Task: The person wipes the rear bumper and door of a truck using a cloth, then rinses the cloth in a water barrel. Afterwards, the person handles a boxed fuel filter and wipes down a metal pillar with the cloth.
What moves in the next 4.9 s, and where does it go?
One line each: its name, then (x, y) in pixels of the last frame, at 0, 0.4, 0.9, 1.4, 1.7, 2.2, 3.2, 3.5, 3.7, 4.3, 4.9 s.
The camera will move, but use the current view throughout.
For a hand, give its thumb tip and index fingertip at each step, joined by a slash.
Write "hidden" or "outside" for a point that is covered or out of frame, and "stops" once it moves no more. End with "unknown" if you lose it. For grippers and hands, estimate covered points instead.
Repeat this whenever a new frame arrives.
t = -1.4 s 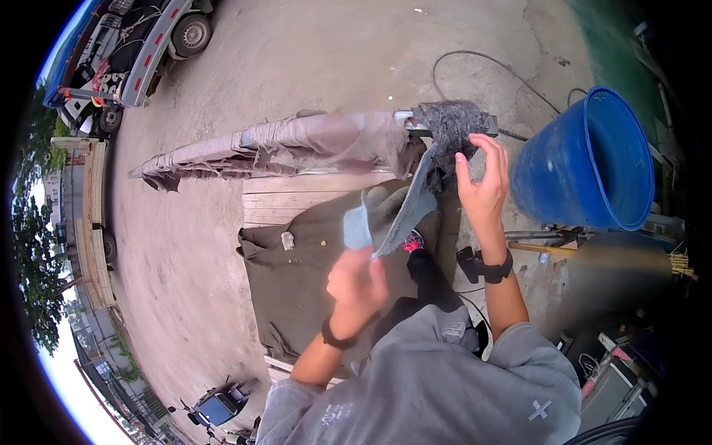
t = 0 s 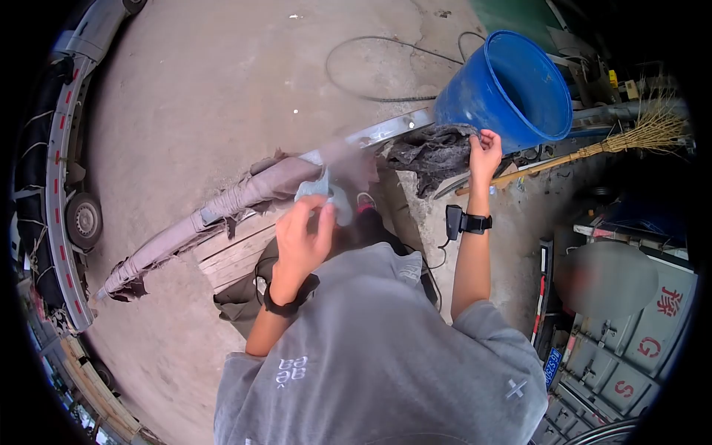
light blue cleaning cloth: (325, 198) (333, 168) (348, 120) (392, 87) (371, 87) (349, 96) (262, 41) (301, 26) (335, 28) (314, 36) (241, 82)
dark gray felt rag: (432, 154) (477, 124) (470, 135) (481, 146) (494, 97) (387, 115) (366, 100) (375, 71) stops
left hand: (330, 206)/(325, 201) (342, 185)/(338, 178) (384, 130)/(365, 105) (433, 111)/(421, 81) (411, 99)/(400, 76) (344, 98)/(329, 73) (241, 53)/(213, 40) (284, 40)/(289, 27) (344, 37)/(353, 22) (321, 41)/(321, 27) (245, 84)/(246, 63)
right hand: (472, 136)/(481, 132) (529, 93)/(541, 85) (527, 112)/(535, 105) (534, 121)/(542, 114) (553, 61)/(562, 53) (405, 80)/(401, 67) (385, 73)/(378, 40) (381, 42)/(372, 23) (370, 37)/(360, 23) (340, 45)/(339, 36) (269, 87)/(265, 77)

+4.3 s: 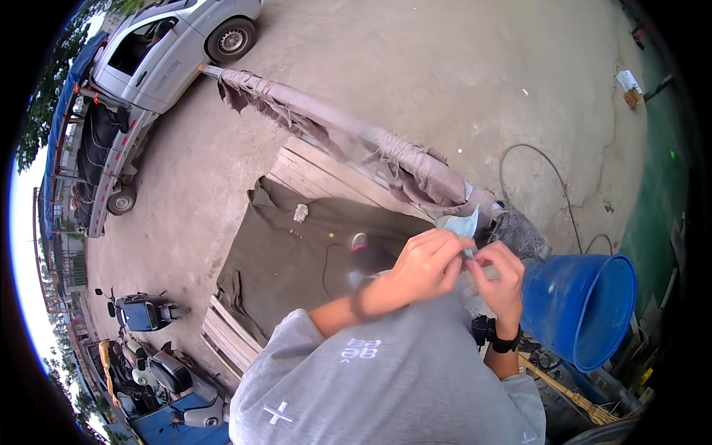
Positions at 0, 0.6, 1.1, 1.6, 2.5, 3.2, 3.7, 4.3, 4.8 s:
light blue cleaning cloth: (459, 228) (353, 180) (318, 189) (290, 219) outside outside outside outside outside
left hand: (451, 251)/(468, 244) (345, 204)/(359, 190) (303, 187)/(312, 181) (267, 229)/(273, 225) outside outside outside outside outside
right hand: (469, 262)/(478, 256) (378, 206)/(383, 194) (335, 215)/(342, 213) (298, 245)/(304, 240) outside outside outside outside outside

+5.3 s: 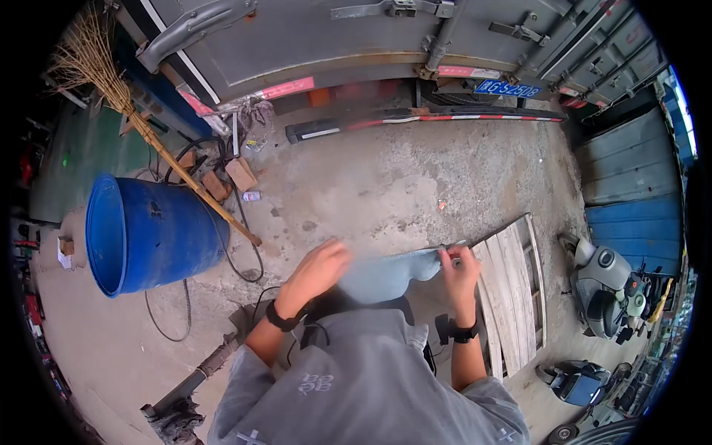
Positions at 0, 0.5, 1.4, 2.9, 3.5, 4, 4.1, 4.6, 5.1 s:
light blue cleaning cloth: (389, 274) (327, 183) (302, 127) (382, 120) (317, 130) (304, 133) (306, 131) (350, 125) (402, 118)
left hand: (348, 268)/(348, 261) (296, 195)/(295, 189) (297, 138)/(292, 122) (384, 126)/(386, 114) (305, 138)/(307, 121) (294, 145)/(293, 125) (295, 145)/(293, 125) (336, 132)/(343, 117) (389, 127)/(402, 114)
right hand: (442, 250)/(451, 252) (368, 178)/(369, 174) (303, 136)/(297, 123) (400, 122)/(396, 108) (326, 138)/(318, 124) (311, 143)/(304, 128) (312, 140)/(305, 128) (363, 125)/(360, 121) (408, 118)/(405, 111)

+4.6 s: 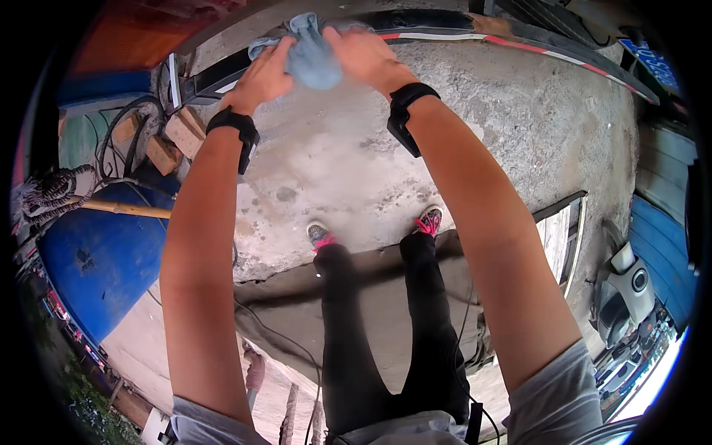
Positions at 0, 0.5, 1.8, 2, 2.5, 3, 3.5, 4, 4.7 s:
light blue cleaning cloth: (310, 53) (449, 34) (468, 32) (454, 31) (490, 42) (533, 57) (586, 62) (533, 53) (525, 37)
left hand: (277, 75)/(293, 36) (416, 52)/(451, 25) (461, 30)/(462, 7) (438, 34)/(443, 9) (481, 52)/(493, 21) (523, 56)/(532, 32) (579, 74)/(581, 52) (512, 45)/(520, 21) (510, 58)/(508, 20)
right hand: (345, 50)/(335, 41) (464, 36)/(457, 17) (480, 47)/(487, 18) (467, 45)/(467, 17) (501, 50)/(499, 30) (539, 50)/(539, 35) (592, 71)/(593, 58) (543, 56)/(540, 34) (533, 50)/(528, 31)

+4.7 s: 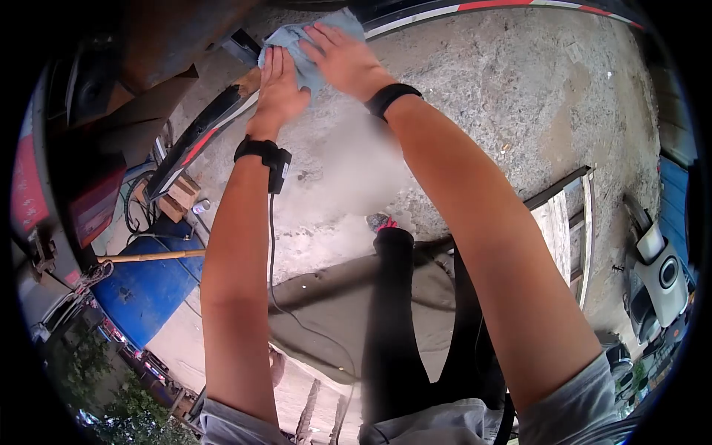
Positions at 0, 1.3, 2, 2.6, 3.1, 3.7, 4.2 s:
light blue cleaning cloth: (308, 50) (537, 1) outside outside (609, 9) (611, 8) (601, 5)
left hand: (302, 88)/(281, 48) (534, 16)/outside (448, 24)/outside (533, 15)/outside (600, 18)/(606, 1) (607, 21)/(613, 4) (594, 21)/outside
right hand: (317, 61)/(302, 42) (548, 2)/outside (480, 11)/outside (561, 9)/outside (615, 20)/(612, 8) unknown

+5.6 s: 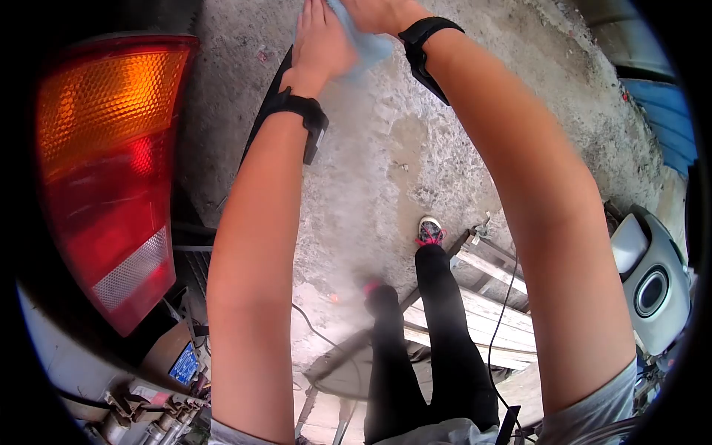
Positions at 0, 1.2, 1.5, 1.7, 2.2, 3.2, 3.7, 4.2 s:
light blue cleaning cloth: (356, 39) (403, 327) outside outside outside outside outside outside
left hand: (343, 32)/outside (385, 346)/(393, 327) (353, 438)/(361, 428) outside outside outside outside outside
right hand: outside (420, 341)/(411, 321) outside outside outside outside outside outside

